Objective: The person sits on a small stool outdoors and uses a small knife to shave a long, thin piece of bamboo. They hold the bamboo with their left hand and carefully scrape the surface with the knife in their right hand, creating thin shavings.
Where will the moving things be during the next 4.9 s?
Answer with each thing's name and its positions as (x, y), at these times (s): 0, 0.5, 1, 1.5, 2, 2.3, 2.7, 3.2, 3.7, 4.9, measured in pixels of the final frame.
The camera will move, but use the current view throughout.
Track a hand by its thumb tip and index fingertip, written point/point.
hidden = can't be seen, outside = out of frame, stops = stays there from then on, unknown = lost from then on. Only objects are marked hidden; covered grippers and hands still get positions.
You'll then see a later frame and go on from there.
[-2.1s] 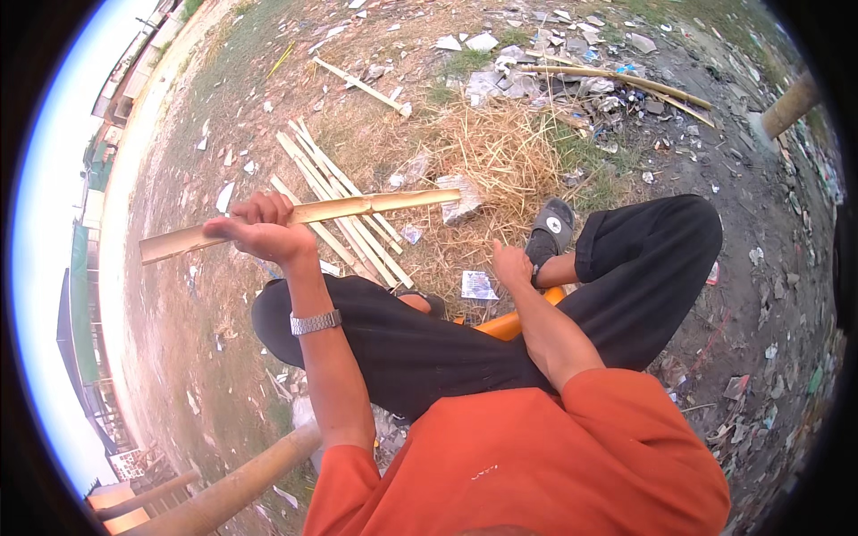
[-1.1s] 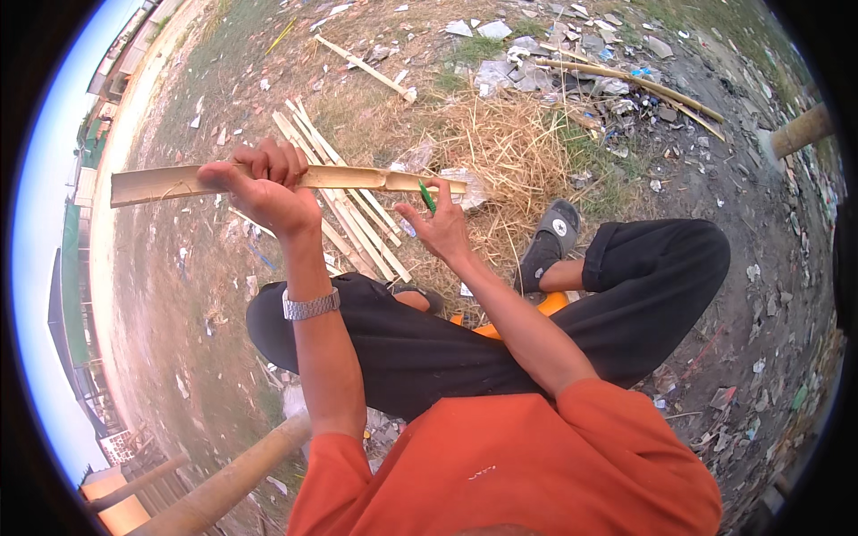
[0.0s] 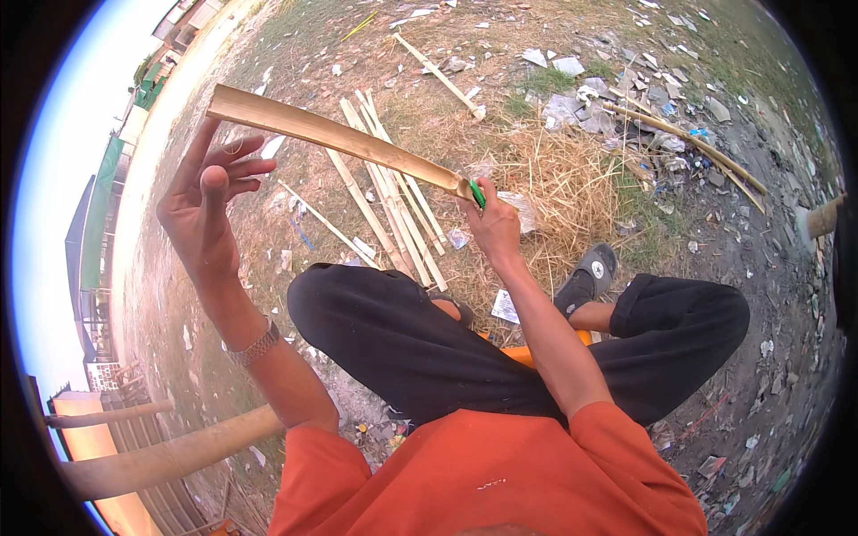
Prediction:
long split bamboo strip: (346, 139) (345, 138) (375, 200) (418, 200) (410, 189) (412, 214) (458, 200) (438, 191) (449, 198) (456, 199)
small green-handled knife: (477, 194) (477, 193) (508, 220) (501, 235) (505, 229) (505, 230) (514, 217) (503, 225) (508, 224) (516, 226)
left hand: (231, 161)/(218, 119) (280, 181)/(208, 132) (245, 162)/(315, 146) (252, 177)/(322, 182) (257, 156)/(316, 167) (292, 194)/(354, 193) (368, 168)/(410, 183) (319, 160)/(374, 180) (320, 163)/(380, 185) (318, 159)/(368, 182)
right hand: (465, 201)/(481, 183) (465, 200)/(480, 182) (519, 221)/(511, 239) (508, 237)/(506, 259) (509, 234)/(513, 251) (509, 232)/(512, 251) (513, 221)/(515, 229) (504, 230)/(507, 236) (507, 232)/(516, 243) (513, 232)/(521, 239)

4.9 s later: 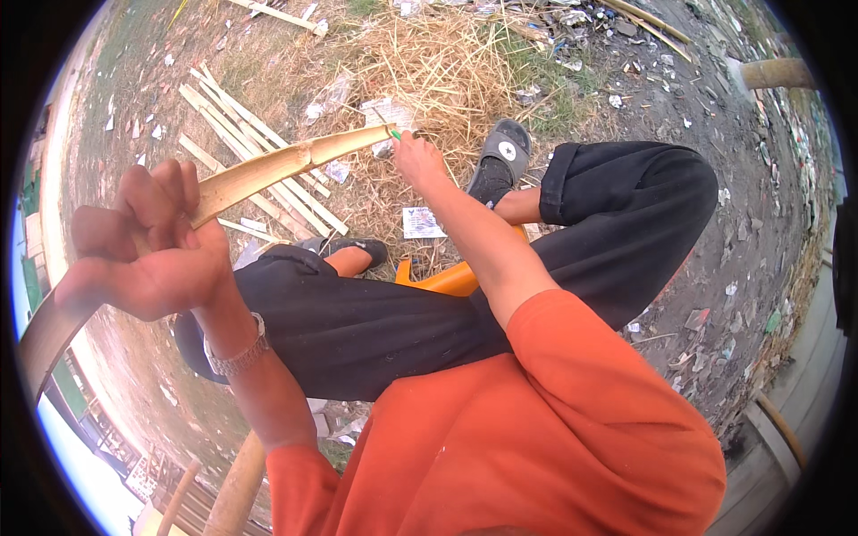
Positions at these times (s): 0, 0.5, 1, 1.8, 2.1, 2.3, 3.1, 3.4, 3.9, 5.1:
long split bamboo strip: (241, 180) (214, 206) (218, 203) (215, 198) (210, 200) (207, 193) (221, 193) (223, 197) (235, 193) (243, 188)
small green-handled knife: (395, 134) (403, 130) (370, 146) (340, 155) (427, 156) (338, 154) (374, 162) (369, 159) (382, 155) (388, 147)
left hand: (55, 292)/(130, 238) (72, 315)/(133, 265) (65, 312)/(131, 261) (65, 314)/(133, 261) (67, 310)/(135, 253) (67, 303)/(129, 224) (71, 316)/(139, 248) (72, 324)/(142, 260) (162, 228)/(137, 246) (154, 257)/(135, 258)
right hand: (394, 142)/(407, 145) (406, 135)/(415, 144) (373, 152)/(384, 160) (352, 161)/(364, 179) (433, 162)/(437, 176) (350, 154)/(362, 184) (379, 163)/(385, 186) (378, 162)/(383, 187) (389, 157)/(393, 183) (394, 147)/(399, 168)

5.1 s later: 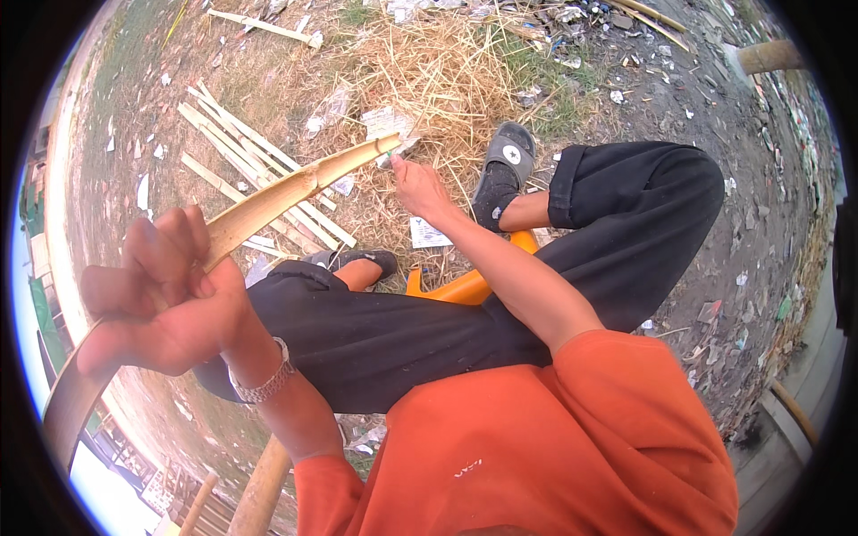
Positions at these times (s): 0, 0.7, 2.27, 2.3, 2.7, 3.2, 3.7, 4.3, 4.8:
small green-handled knife: (391, 158) (407, 148) (361, 166) (361, 167) (434, 167) (399, 175) (378, 170) (374, 170) (388, 153)
left hand: (161, 295)/(142, 295) (77, 356)/(141, 296) (112, 400)/(156, 313) (113, 402)/(158, 313) (104, 392)/(165, 300) (116, 407)/(176, 310) (114, 403)/(176, 303) (124, 424)/(197, 322) (128, 418)/(203, 310)
right hand: (396, 157)/(403, 178) (410, 151)/(416, 172) (375, 169)/(394, 203) (372, 170)/(391, 203) (438, 169)/(448, 192) (401, 173)/(414, 198) (386, 174)/(401, 206) (383, 173)/(404, 208) (399, 158)/(409, 194)

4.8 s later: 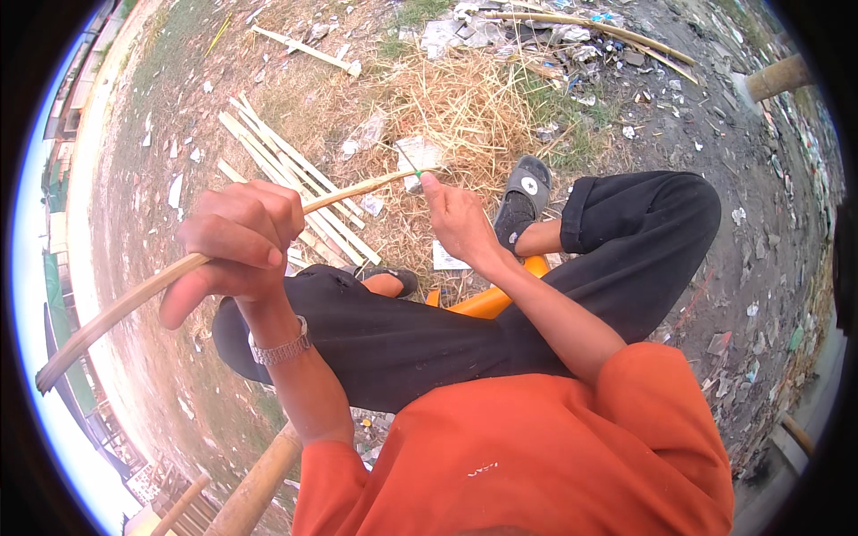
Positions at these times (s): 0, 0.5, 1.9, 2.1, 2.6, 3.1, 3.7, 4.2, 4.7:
small green-handled knife: (418, 173) (430, 186) (448, 196) (391, 185) (435, 176) (445, 197) (407, 176) (422, 181) (427, 169)
left hand: (160, 338)/(258, 262) (160, 328)/(264, 254) (153, 297)/(251, 223) (155, 295)/(248, 227) (151, 270)/(245, 213) (139, 270)/(230, 214) (133, 268)/(225, 207) (136, 272)/(228, 217) (138, 278)/(234, 220)
right hand: (428, 177)/(434, 212) (435, 195)/(441, 224) (446, 187)/(452, 221) (402, 190)/(414, 227) (442, 183)/(447, 217) (449, 197)/(454, 228) (412, 182)/(416, 223) (428, 181)/(432, 213) (432, 174)/(435, 198)

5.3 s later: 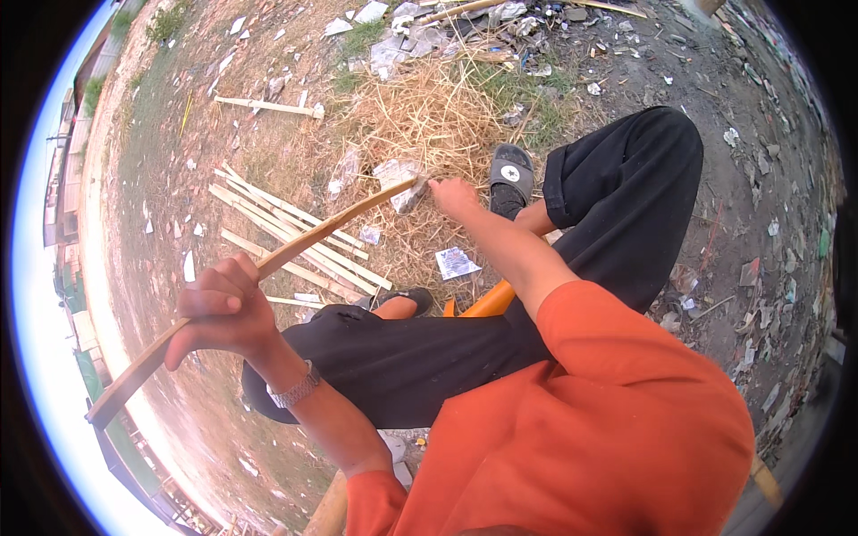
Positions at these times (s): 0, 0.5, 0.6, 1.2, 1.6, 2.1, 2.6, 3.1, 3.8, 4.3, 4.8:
long split bamboo strip: (277, 259) (288, 274) (290, 273) (303, 272) (305, 261) (290, 253) (285, 253) (285, 254) (289, 252) (277, 252) (278, 248)
small green-handled knife: (428, 181) (402, 214) (390, 216) (388, 223) (415, 198) (402, 206) (368, 225) (376, 222) (413, 198) (382, 208) (393, 196)
left hand: (163, 370)/(224, 311) (180, 403)/(251, 337) (183, 405)/(253, 335) (193, 422)/(272, 344) (185, 399)/(267, 325) (174, 383)/(240, 307) (165, 370)/(228, 294) (163, 365)/(227, 295) (164, 366)/(230, 293) (157, 365)/(217, 299) (153, 359)/(216, 292)
right hand: (432, 181)/(445, 189) (405, 217)/(431, 249) (400, 216)/(428, 247) (392, 225)/(422, 254) (419, 207)/(438, 238) (404, 207)/(423, 243) (376, 224)/(396, 256) (382, 222)/(399, 251) (416, 199)/(429, 225) (391, 207)/(409, 237) (399, 195)/(416, 222)

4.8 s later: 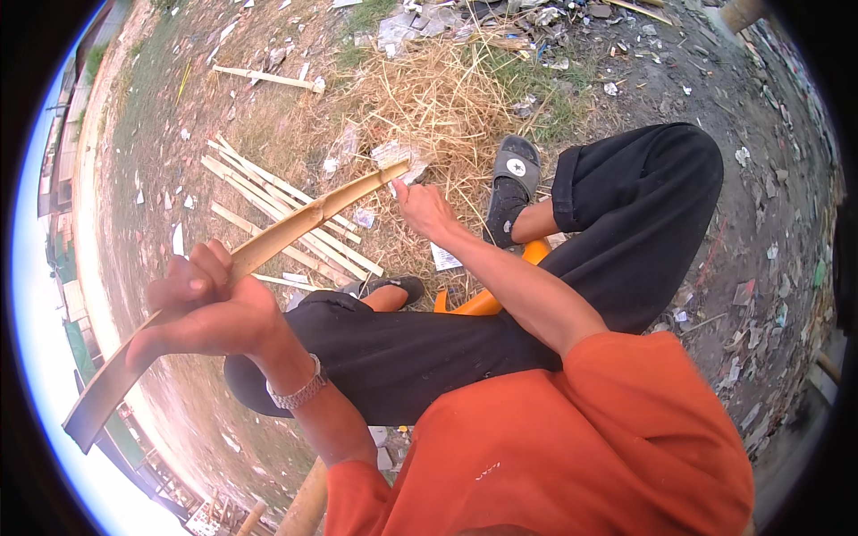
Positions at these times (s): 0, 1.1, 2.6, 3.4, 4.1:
long split bamboo strip: (263, 247) (254, 247) (270, 266) (278, 276) (209, 339)
small green-handled knife: (391, 181) (399, 176) (415, 193) (375, 213) (380, 172)
left hand: (131, 374)/(194, 296) (128, 373)/(187, 306) (177, 421)/(235, 340) (212, 450)/(260, 371) (188, 413)/(240, 336)
right hand: (399, 181)/(414, 209) (406, 178)/(418, 205) (418, 195)/(437, 223) (379, 200)/(406, 237) (387, 171)/(394, 188)

